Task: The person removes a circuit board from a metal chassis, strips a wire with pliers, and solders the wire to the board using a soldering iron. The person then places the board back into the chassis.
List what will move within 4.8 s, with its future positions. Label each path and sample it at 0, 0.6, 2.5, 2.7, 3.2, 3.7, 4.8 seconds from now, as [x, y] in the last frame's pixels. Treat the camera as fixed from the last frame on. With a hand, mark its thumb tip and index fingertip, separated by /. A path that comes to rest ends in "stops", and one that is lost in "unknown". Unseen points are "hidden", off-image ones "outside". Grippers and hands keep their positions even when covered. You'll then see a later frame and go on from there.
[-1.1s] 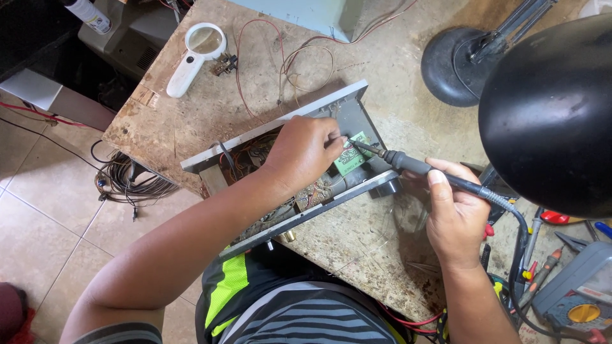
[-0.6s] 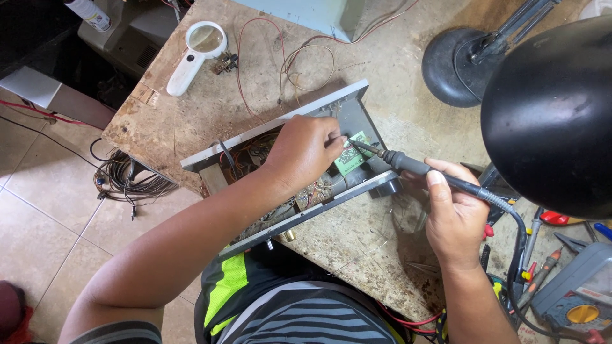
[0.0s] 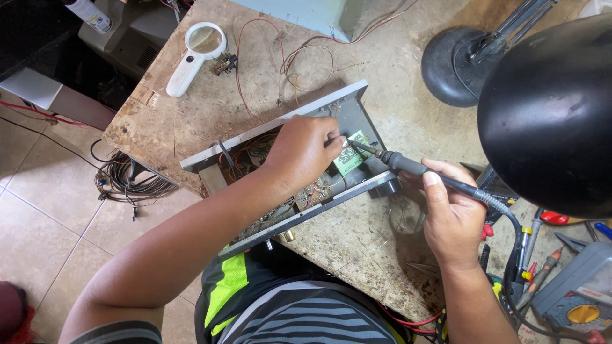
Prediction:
grey soldering iron: [417, 168] [431, 166] hidden hidden outside hidden hidden
left hand: [339, 141]/[332, 148] [339, 141]/[331, 149] [342, 138]/[334, 142] [343, 137]/[333, 140] [346, 144]/[334, 133] [179, 144]/[167, 134] [212, 145]/[202, 134]
right hand: [433, 174]/[430, 160] [445, 171]/[441, 157] unknown

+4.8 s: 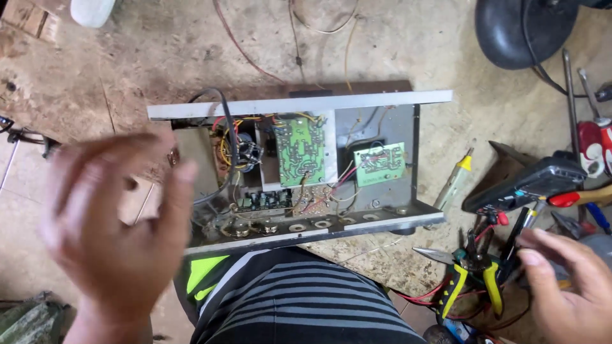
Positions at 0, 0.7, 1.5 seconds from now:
open metal chassis: [298, 172] [296, 162] [302, 152]
left hand: [198, 160]/[180, 144] [393, 257]/[382, 208] [421, 236]/[379, 210]
right hand: [526, 247]/[536, 231] [577, 323]/[587, 309] [592, 188]/[596, 172]

